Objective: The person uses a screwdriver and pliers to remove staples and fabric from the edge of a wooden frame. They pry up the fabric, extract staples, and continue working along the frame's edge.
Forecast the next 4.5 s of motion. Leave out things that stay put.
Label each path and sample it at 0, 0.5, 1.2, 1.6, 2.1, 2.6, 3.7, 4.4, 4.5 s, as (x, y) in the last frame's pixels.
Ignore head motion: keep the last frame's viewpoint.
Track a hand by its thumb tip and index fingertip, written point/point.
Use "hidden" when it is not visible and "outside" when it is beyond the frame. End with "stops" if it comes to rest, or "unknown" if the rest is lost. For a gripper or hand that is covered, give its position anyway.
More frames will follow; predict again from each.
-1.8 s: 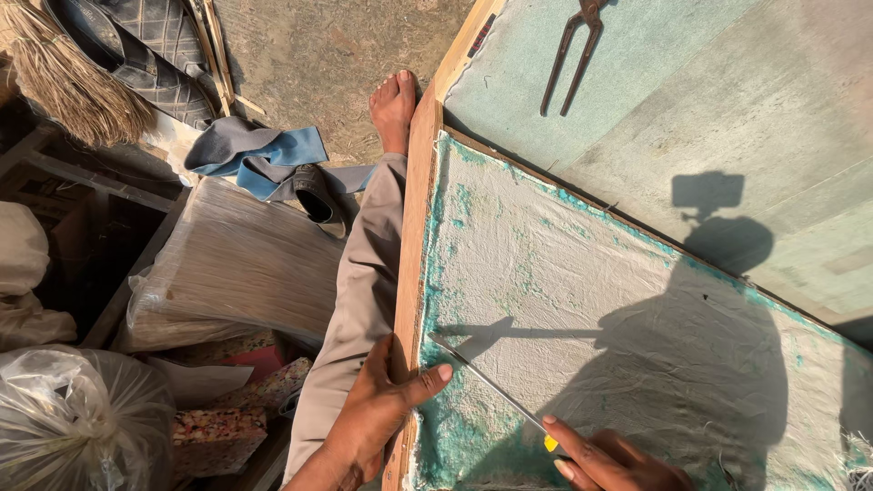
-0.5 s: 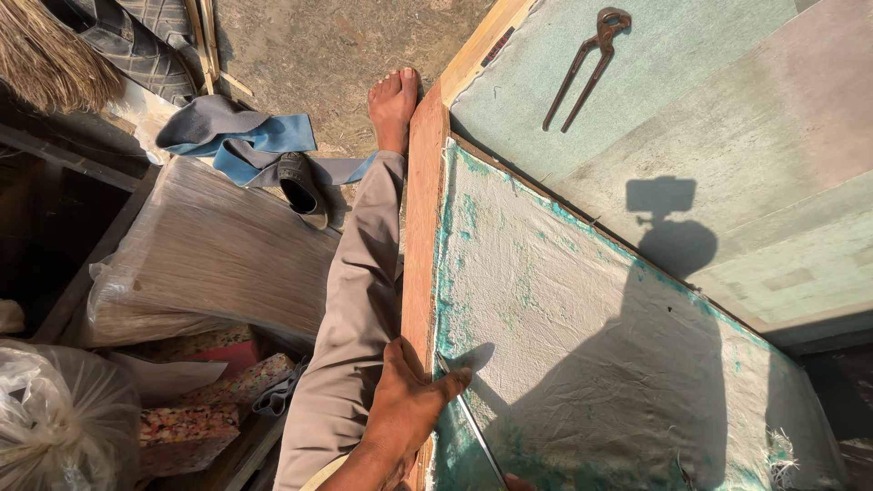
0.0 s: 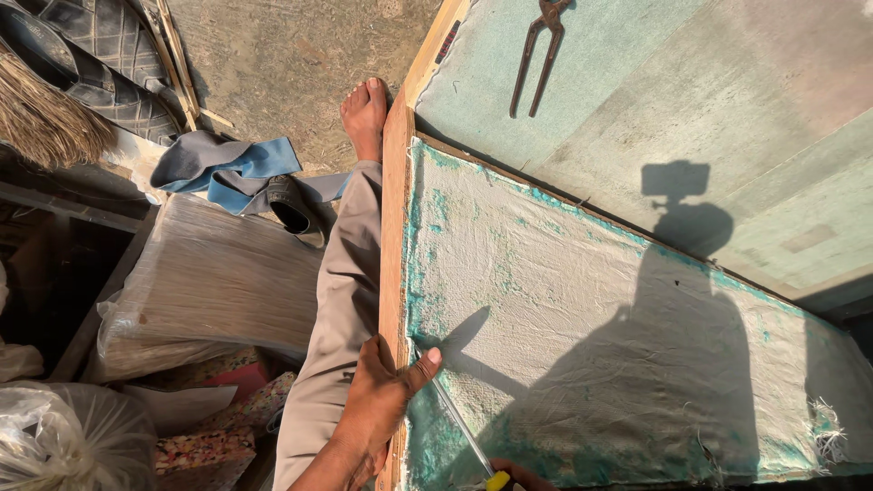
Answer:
screwdriver with yellow and black handle: (480, 456) (514, 394) (528, 379) (530, 388) (501, 415) (482, 411) (546, 341) (525, 324) (524, 322)
left hand: (438, 349)/(403, 363) (442, 329)/(385, 316) (451, 312)/(390, 315) (456, 325)/(411, 307) (453, 327)/(409, 326) (455, 316)/(415, 307) (402, 308)/(403, 291) (440, 307)/(385, 286) (443, 298)/(385, 284)
right hand: (552, 473)/(548, 430) (545, 439)/(532, 392) (593, 439)/(560, 390) (602, 452)/(572, 414) (521, 445)/(513, 409) (506, 436)/(500, 408) (573, 377)/(554, 333) (566, 356)/(533, 316) (572, 356)/(539, 317)

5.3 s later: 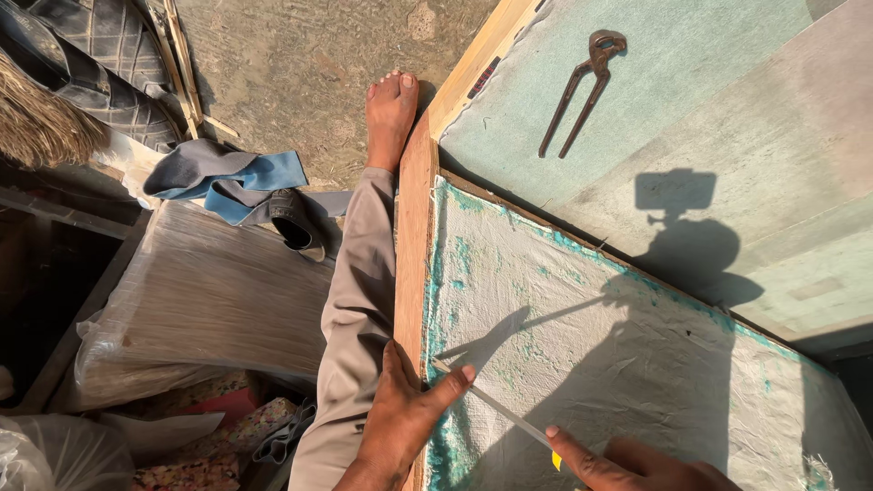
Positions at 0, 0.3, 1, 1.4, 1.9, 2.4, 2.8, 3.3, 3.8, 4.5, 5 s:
screwdriver with yellow and black handle: (532, 432) (539, 440) (517, 459) (524, 451) (533, 412) (542, 485) (468, 490) (430, 479) (417, 476) (501, 473) (466, 481)
left hand: (469, 367)/(388, 349) (470, 373)/(390, 348) (465, 377)/(399, 347) (470, 375)/(393, 340) (473, 363)/(395, 349) (417, 361)/(396, 336) (446, 471)/(443, 437) (419, 454)/(422, 448) (418, 439)/(420, 447) (490, 439)/(478, 458) (468, 465)/(458, 453)
right hand: outside/(568, 443) outside/(565, 452) (551, 489)/(540, 459) outside/(540, 450) (599, 489)/(558, 420) outside/(557, 486) outside/(464, 480) outside/(447, 483) outside/(426, 470) outside/(507, 484) outside/(476, 483)

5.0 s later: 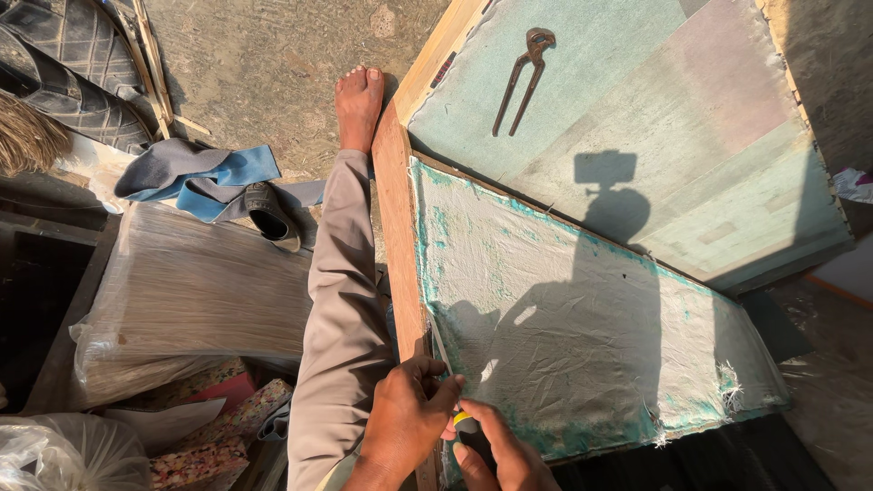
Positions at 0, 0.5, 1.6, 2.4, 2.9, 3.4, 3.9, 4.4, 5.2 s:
screwdriver with yellow and black handle: (457, 401) (489, 386) (481, 396) hidden hidden hidden (493, 379) (522, 341) (513, 334)
left hand: (459, 381)/(448, 378) (489, 370)/(470, 369) (422, 294)/(432, 301) (482, 474)/(507, 435) (486, 440)/(510, 423) (569, 464)/(562, 429) (376, 339)/(377, 328) (427, 293)/(381, 271) (447, 290)/(379, 278)
right hand: (464, 448)/(463, 406) (522, 417)/(488, 386) (506, 438)/(488, 398) (454, 435)/(451, 408) (473, 414)/(471, 393) (515, 401)/(507, 376) (527, 395)/(495, 376) (545, 380)/(535, 335) (550, 362)/(526, 330)

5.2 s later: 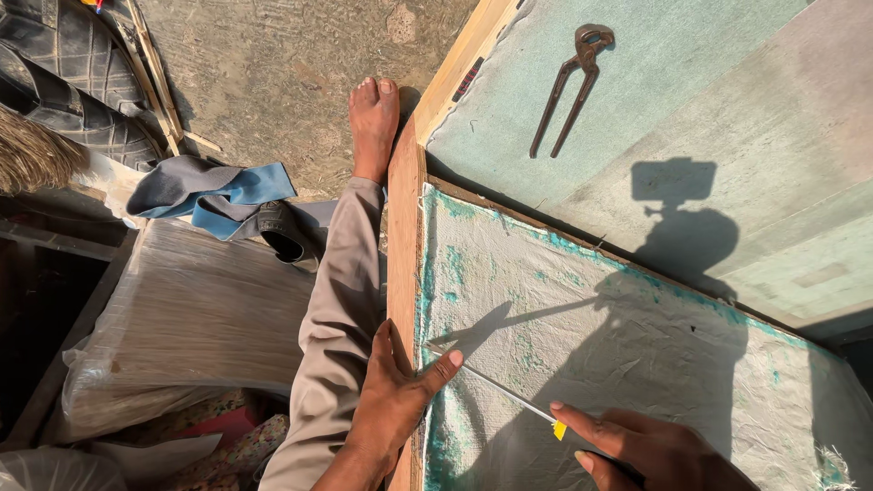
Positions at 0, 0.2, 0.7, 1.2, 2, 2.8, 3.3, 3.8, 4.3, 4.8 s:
screwdriver with yellow and black handle: (539, 412) (546, 412) (542, 404) (548, 392) (502, 444) (508, 441) (508, 440) (504, 433) (487, 425) (477, 429)
left hand: (457, 355)/(383, 324) (457, 356)/(386, 327) (471, 353)/(388, 331) (471, 350)/(393, 324) (453, 359)/(388, 316) (454, 362)/(381, 321) (455, 360)/(381, 319) (465, 352)/(379, 316) (451, 343)/(386, 305) (451, 342)/(380, 309)
right hand: (584, 458)/(555, 408) (602, 460)/(566, 407) (609, 460)/(564, 403) (630, 449)/(573, 394) (512, 476)/(514, 434) (529, 477)/(527, 436) (527, 480)/(520, 435) (518, 479)/(511, 430) (502, 471)/(499, 425) (503, 465)/(486, 427)

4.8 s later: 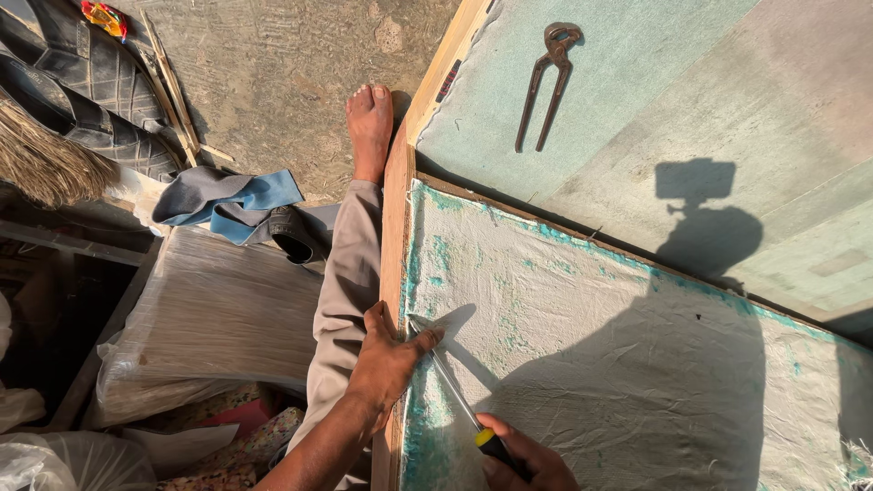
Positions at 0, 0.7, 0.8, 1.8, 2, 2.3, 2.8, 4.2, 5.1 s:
screwdriver with yellow and black handle: (476, 423) (501, 383) (500, 378) (494, 380) (478, 399) (471, 399) (464, 400) (505, 300) (472, 288)
left hand: (442, 333)/(380, 304) (452, 326)/(376, 296) (454, 330)/(374, 300) (451, 324)/(377, 293) (444, 326)/(378, 290) (427, 304)/(376, 289) (422, 305)/(375, 285) (390, 236)/(377, 246) (438, 263)/(368, 242)
right hand: (501, 459)/(486, 422) (525, 418)/(509, 373) (525, 417)/(507, 367) (517, 425)/(505, 375) (490, 431)/(485, 394) (486, 433)/(487, 394) (494, 420)/(466, 404) (519, 334)/(511, 296) (497, 324)/(474, 284)

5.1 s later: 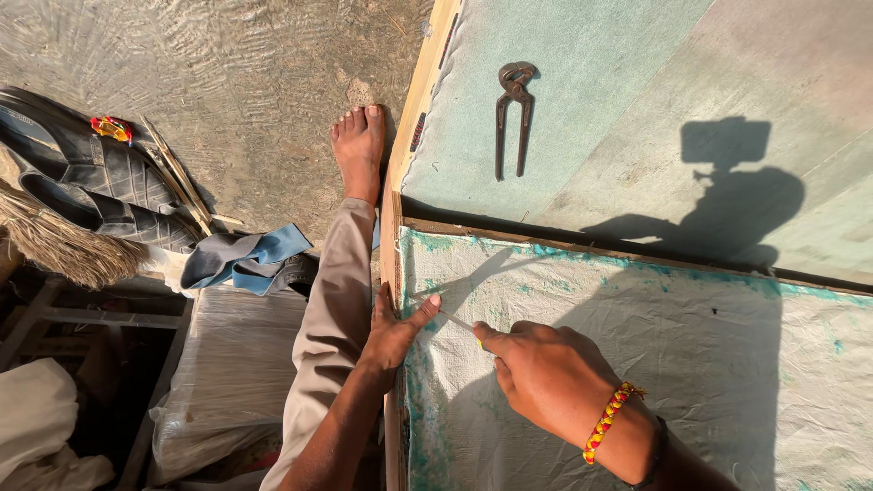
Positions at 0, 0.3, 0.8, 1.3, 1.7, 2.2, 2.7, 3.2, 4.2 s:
screwdriver with yellow and black handle: (472, 331) (467, 344) (456, 370) (467, 363) (471, 333) (471, 308) (465, 310) (456, 358) (462, 307)
left hand: (442, 304)/(379, 287) (448, 311)/(380, 289) (439, 313)/(377, 287) (422, 299)/(387, 285) (443, 288)/(380, 282) (443, 285)/(378, 283) (444, 288)/(381, 283) (440, 300)/(380, 278) (449, 274)/(381, 262)
right hand: (500, 365)/(473, 327) (502, 388)/(475, 339) (466, 405)/(466, 364) (480, 403)/(480, 364) (486, 362)/(479, 325) (503, 331)/(476, 302) (496, 340)/(468, 309) (461, 387)/(466, 352) (479, 337)/(471, 301)

